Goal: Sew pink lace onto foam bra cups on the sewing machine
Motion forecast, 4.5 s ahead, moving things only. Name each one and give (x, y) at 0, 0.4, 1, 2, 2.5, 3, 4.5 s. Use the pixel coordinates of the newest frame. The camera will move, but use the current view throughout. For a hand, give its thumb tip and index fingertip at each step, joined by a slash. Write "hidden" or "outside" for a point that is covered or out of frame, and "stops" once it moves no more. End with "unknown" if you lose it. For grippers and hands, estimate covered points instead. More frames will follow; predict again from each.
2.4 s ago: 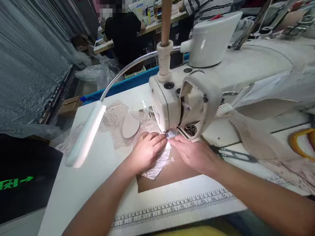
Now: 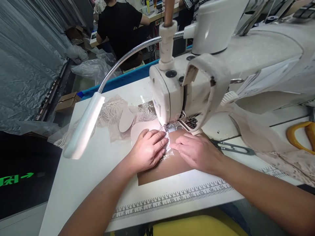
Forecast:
pink lace foam bra cup: (150, 139) (150, 137) (150, 134) (149, 134) (154, 144) (157, 144) (156, 139)
left hand: (165, 150)/(170, 140) (163, 146)/(169, 137) (161, 142)/(168, 136) (162, 146)/(159, 130) (163, 161)/(166, 160) (161, 145)/(156, 153) (159, 145)/(167, 134)
right hand: (181, 147)/(172, 147) (179, 151)/(173, 151) (181, 143)/(170, 140) (180, 137)/(171, 137) (181, 139)/(171, 138) (175, 143)/(171, 145) (176, 148)/(168, 144)

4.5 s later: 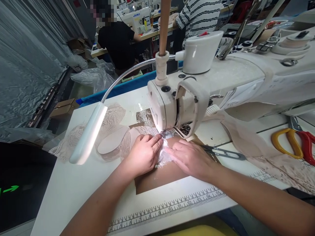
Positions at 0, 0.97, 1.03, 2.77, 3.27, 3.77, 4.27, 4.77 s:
pink lace foam bra cup: (154, 146) (149, 141) (149, 141) (157, 175) (159, 186) (162, 192) (164, 197) (168, 193)
black thread snips: (225, 153) (225, 153) (225, 153) (209, 144) (173, 154) (170, 157) (165, 161) (172, 156)
left hand: (156, 152)/(164, 140) (152, 145)/(160, 137) (151, 144)/(160, 136) (153, 153)/(150, 140) (158, 160)/(161, 155) (161, 165)/(161, 164) (164, 169)/(158, 172) (155, 179)/(159, 165)
right hand: (173, 154)/(165, 151) (170, 153)/(165, 149) (169, 153)/(165, 148) (217, 151)/(201, 139) (169, 158)/(161, 150) (165, 160)/(160, 157) (162, 164)/(159, 162) (166, 160)/(164, 159)

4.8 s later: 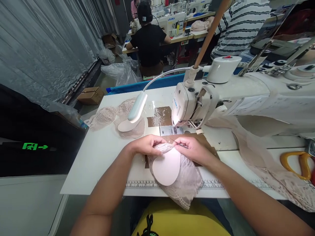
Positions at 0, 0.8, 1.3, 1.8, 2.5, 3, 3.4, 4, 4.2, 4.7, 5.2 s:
pink lace foam bra cup: (172, 170) (181, 167) (205, 180) (203, 182) stops
pink lace foam bra cup: (130, 123) (136, 127) (150, 146) (158, 160) (161, 165) (162, 167) (162, 168) (164, 167) (165, 157) (165, 153) (159, 148)
black thread snips: (181, 145) (188, 144) (191, 150) (174, 146) (177, 137) (173, 143) (173, 143) (178, 141) (187, 141) (182, 141) (182, 143)
left hand: (166, 156)/(169, 149) (137, 126)/(136, 119) (151, 135)/(149, 136) (159, 142)/(157, 143) (166, 144)/(168, 144) (168, 147)/(168, 148) (169, 148)/(166, 150) (165, 146)/(162, 148) (157, 136)/(153, 140) (173, 145)/(172, 137) (170, 142)/(173, 132)
right hand: (176, 147)/(173, 147) (183, 145)/(177, 141) (186, 152)/(183, 152) (168, 150)/(170, 148) (174, 140)/(169, 137) (168, 145)/(166, 145) (170, 147)/(168, 146) (174, 145)/(177, 145) (183, 143)/(181, 143) (185, 143)/(179, 141) (184, 144)/(177, 138)

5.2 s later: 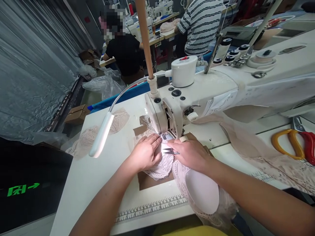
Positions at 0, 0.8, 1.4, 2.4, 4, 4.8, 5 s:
pink lace foam bra cup: (203, 193) (203, 193) (203, 193) (199, 182) hidden (238, 227) outside
pink lace foam bra cup: (155, 157) (151, 152) (149, 149) (131, 162) hidden hidden hidden
black thread snips: (171, 151) (171, 153) (171, 153) (210, 162) (154, 165) (154, 198) (154, 211)
left hand: (160, 153)/(162, 140) (162, 151)/(165, 144) (161, 151)/(166, 144) (148, 155)/(150, 148) (99, 152)/(93, 142) outside outside
right hand: (176, 151)/(167, 146) (175, 151)/(170, 150) (175, 151)/(168, 148) (203, 165)/(199, 159) (165, 159)/(159, 158) unknown

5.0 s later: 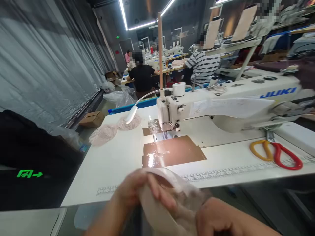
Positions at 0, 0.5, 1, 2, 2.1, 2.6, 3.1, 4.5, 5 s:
pink lace foam bra cup: (170, 200) (134, 164) (134, 164) (138, 153) (138, 153) (167, 165) (193, 185) (171, 193) (170, 194)
pink lace foam bra cup: hidden (129, 184) (134, 189) (112, 178) (107, 173) stops
black thread snips: (160, 164) (160, 175) (141, 172) (186, 158) (202, 154) (217, 152) stops
left hand: (144, 172)/(153, 194) (139, 182)/(143, 164) (144, 191)/(148, 178) (116, 153)/(118, 142) (122, 150)/(122, 140) (159, 160)/(156, 166) (162, 153)/(162, 152) (183, 221)/(188, 188) (158, 196)/(167, 197)
right hand: outside (157, 181)/(154, 177) (139, 175)/(148, 181) (181, 158)/(179, 155) (195, 154)/(194, 149) (176, 174)/(172, 151) (190, 177)/(187, 177) (172, 205)/(169, 206) (186, 183)/(195, 187)

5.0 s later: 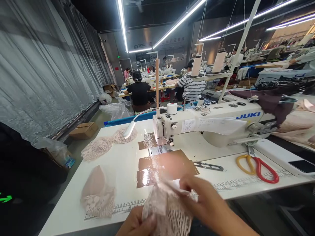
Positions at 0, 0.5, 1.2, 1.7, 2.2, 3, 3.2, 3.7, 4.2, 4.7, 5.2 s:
pink lace foam bra cup: (166, 211) (169, 212) (160, 187) (151, 174) (150, 180) (150, 187) (150, 188) (157, 185) (130, 163) (152, 156) (152, 157)
left hand: (154, 216)/(163, 217) (164, 208)/(168, 212) (156, 176)/(156, 190) (153, 183)/(156, 171) (135, 206)/(136, 216) (149, 187)/(149, 187) (150, 183)/(149, 188) (157, 180)/(156, 182) (130, 152)/(127, 157) (167, 162)/(165, 168) (161, 155)/(164, 153)
right hand: (181, 200)/(189, 203) (169, 212)/(170, 205) (162, 181)/(167, 188) (158, 173)/(166, 181) (159, 173)/(163, 178) (151, 182)/(157, 189) (153, 180)/(156, 182) (159, 177)/(164, 183) (175, 162)/(175, 166) (170, 161)/(169, 166) (170, 158)/(164, 158)

